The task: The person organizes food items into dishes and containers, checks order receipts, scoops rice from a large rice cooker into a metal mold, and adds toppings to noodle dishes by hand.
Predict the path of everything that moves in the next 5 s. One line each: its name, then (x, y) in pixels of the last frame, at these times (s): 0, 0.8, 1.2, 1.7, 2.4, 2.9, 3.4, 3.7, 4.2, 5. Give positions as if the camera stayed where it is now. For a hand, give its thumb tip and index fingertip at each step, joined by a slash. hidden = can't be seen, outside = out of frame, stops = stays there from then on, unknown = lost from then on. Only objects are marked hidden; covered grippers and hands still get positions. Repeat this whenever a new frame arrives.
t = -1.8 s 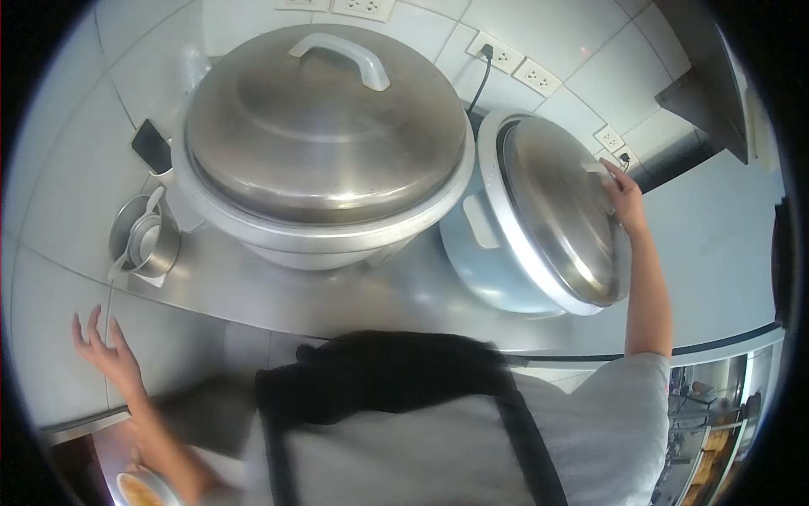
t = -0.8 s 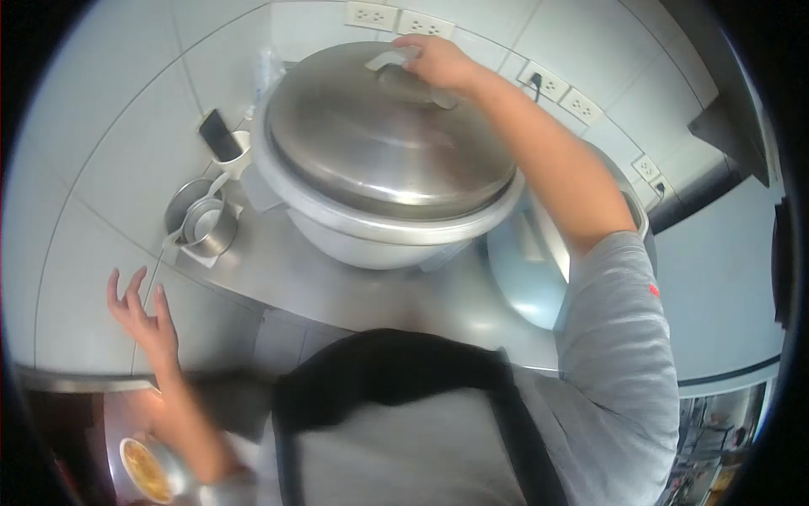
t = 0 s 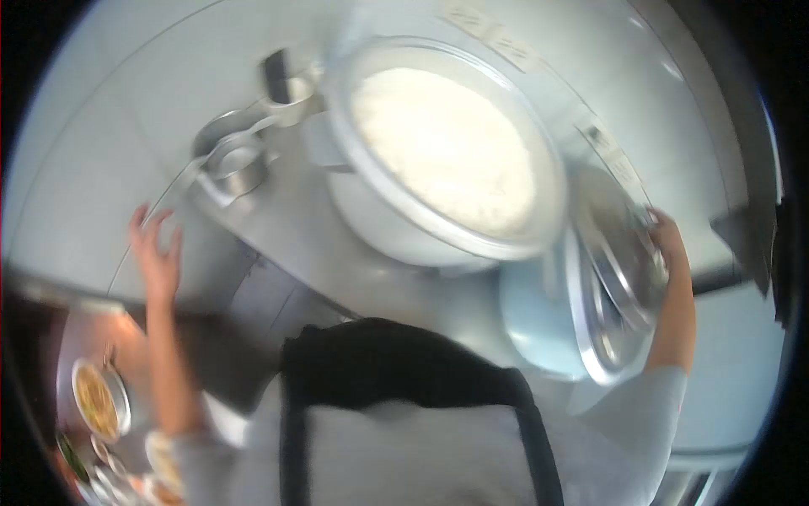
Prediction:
white plastic rice paddle: (247, 139) (253, 129) (247, 116) (476, 73) (456, 123) (443, 125) (438, 172) (437, 168) (520, 62) (466, 107)
small metal rice mold bowl: (236, 164) (238, 157) (237, 152) (236, 152) (232, 138) (218, 123) (218, 124) (341, 87) (500, 82) (422, 57)
left hand: (174, 229)/(168, 212) (216, 154)/(217, 155) (218, 133)/(221, 128) (222, 139)/(228, 116) (214, 137)/(223, 117) (200, 132)/(200, 111) (166, 129)/(216, 97) (266, 59)/(330, 59) (486, 40)/(497, 60) (408, 12)/(420, 31)
right hand: (650, 230)/(647, 207) (259, 115)/(256, 110) (254, 107)/(257, 106) (498, 56)/(499, 60) (481, 103)/(481, 107) (470, 107)/(470, 112) (473, 167)/(476, 173) (479, 173)/(476, 170) (564, 72)/(556, 57) (502, 109)/(496, 106)

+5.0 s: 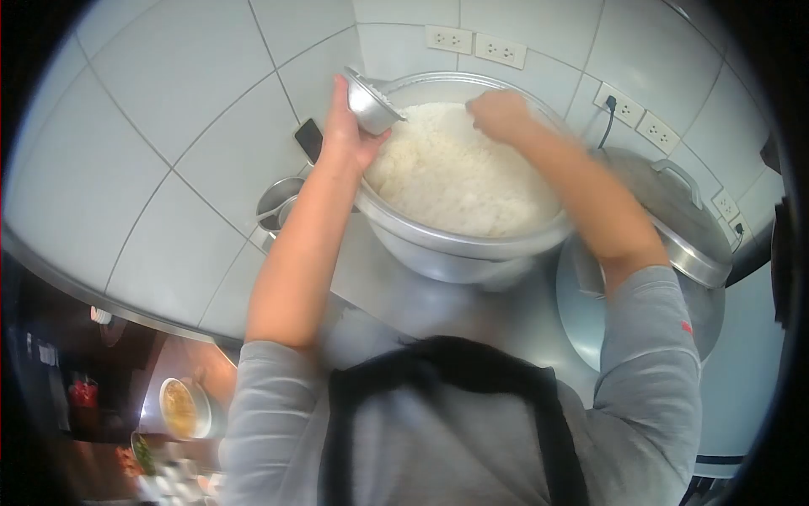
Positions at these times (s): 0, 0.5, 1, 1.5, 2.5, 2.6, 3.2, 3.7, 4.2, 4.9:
white plastic rice paddle: (458, 124) (435, 197) (423, 84) (402, 83) (397, 82) (392, 93) (405, 96) (432, 105) (394, 125) (269, 203)
small metal rice mold bowl: (372, 104) (356, 106) (408, 95) (403, 87) (370, 96) (349, 96) (385, 103) (350, 103) (336, 149) (247, 312)
left hand: (339, 77)/(369, 82) (323, 82)/(354, 83) (364, 78)/(409, 74) (367, 64)/(415, 68) (317, 82)/(372, 74) (313, 82)/(371, 70) (334, 82)/(390, 74) (296, 98)/(352, 80) (274, 142)/(329, 122) (211, 321)/(225, 297)
right hand: (482, 115)/(479, 113) (460, 199)/(453, 183) (482, 88)/(451, 64) (442, 94)/(423, 79) (442, 101)/(415, 78) (451, 123)/(418, 105) (448, 112)/(424, 98) (487, 133)/(464, 116) (393, 148)/(361, 142) (237, 176)/(235, 175)

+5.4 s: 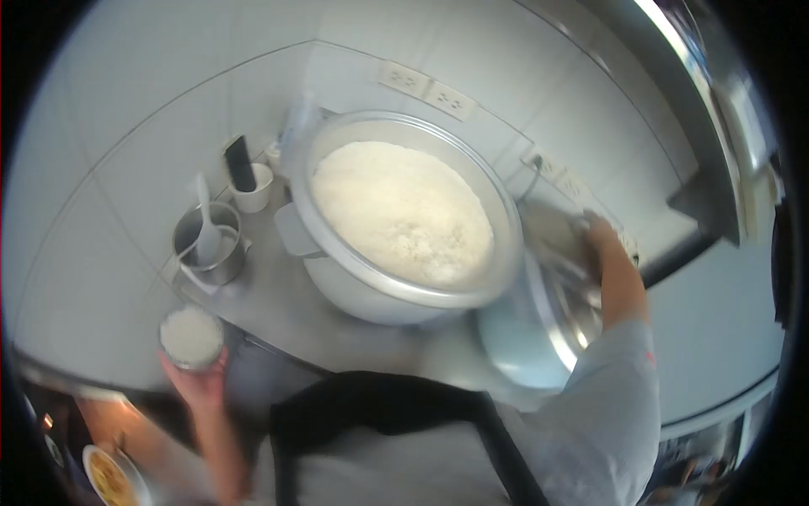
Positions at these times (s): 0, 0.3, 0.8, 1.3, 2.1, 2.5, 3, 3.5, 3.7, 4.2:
large steel rice cooker lid with white handle: (562, 240) (592, 232) (417, 212) (428, 223) (492, 449) hidden hidden hidden hidden hidden
small metal rice mold bowl: (192, 338) (186, 338) (207, 439) outside outside outside outside outside hidden hidden
left hand: (160, 349)/(177, 324) (150, 353)/(169, 323) (193, 487)/(192, 447) outside outside outside outside outside outside unknown
right hand: (584, 229)/(585, 210) (617, 199)/(618, 185) (432, 138)/(431, 118) (431, 145)/(427, 124) outside outside outside outside unknown

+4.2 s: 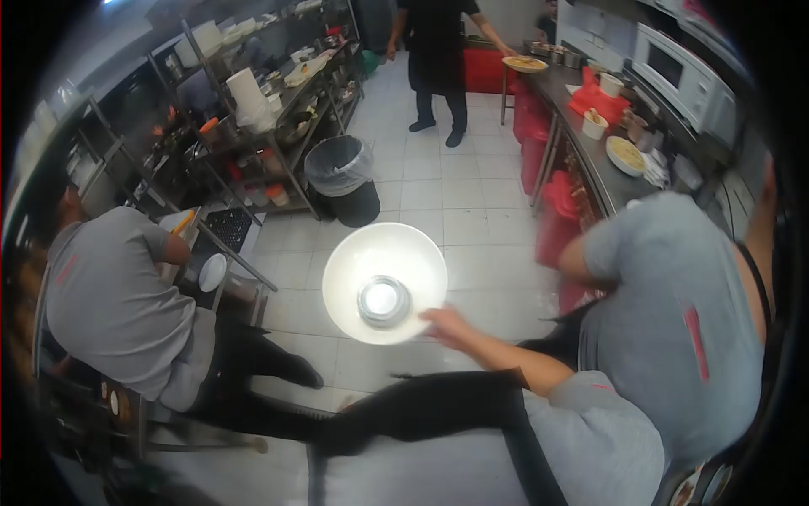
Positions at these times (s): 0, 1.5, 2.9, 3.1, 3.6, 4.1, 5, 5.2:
small metal rice mold bowl: (383, 301) (330, 67) hidden hidden hidden hidden hidden hidden
wide white plate: (384, 283) (326, 69) hidden hidden hidden hidden hidden hidden
plate of crispy yellow noodles with gravy: (525, 63) (525, 63) (525, 63) (525, 63) (525, 63) (558, 71) (540, 67) (542, 68)
left hand: (341, 402)/(346, 396) (332, 74)/(334, 75) (323, 85)/(319, 87) (374, 86)/(372, 89) (471, 53)/(476, 61) (546, 59)/(551, 68) stops
right hand: (422, 317)/(415, 300) (433, 86)/(434, 87) (432, 94)/(435, 98) (434, 98)/(438, 103) (498, 88)/(498, 98) (565, 75)/(566, 81) (547, 73)/(551, 77) (548, 73)/(553, 76)

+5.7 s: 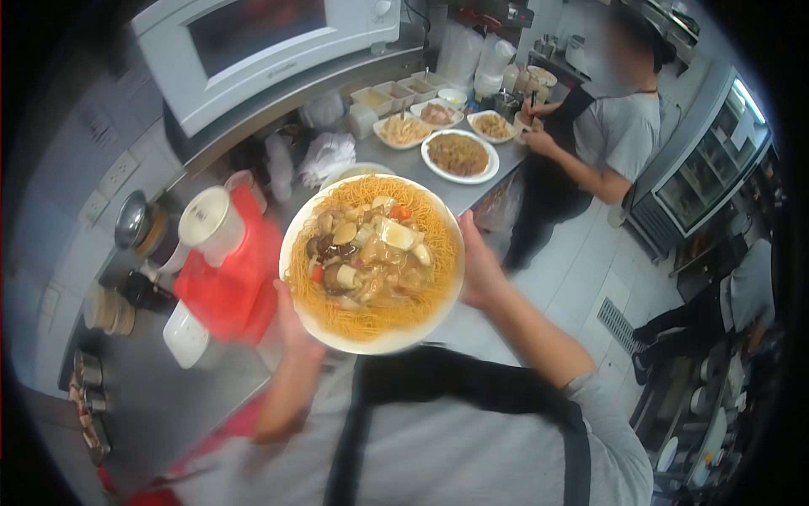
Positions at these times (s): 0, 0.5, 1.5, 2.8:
plate of crispy yellow noodles with gravy: (372, 262) (372, 183) (380, 166) (377, 174)
small metal topping spoon: hidden (439, 56) (419, 75) (410, 81)
left hand: (277, 279)/(313, 254) (314, 185)/(335, 177) (366, 155)/(362, 159) (364, 168)/(357, 172)
right hand: (462, 213)/(422, 216) (472, 83)/(470, 84) (423, 73)/(422, 73) (421, 88)/(420, 91)

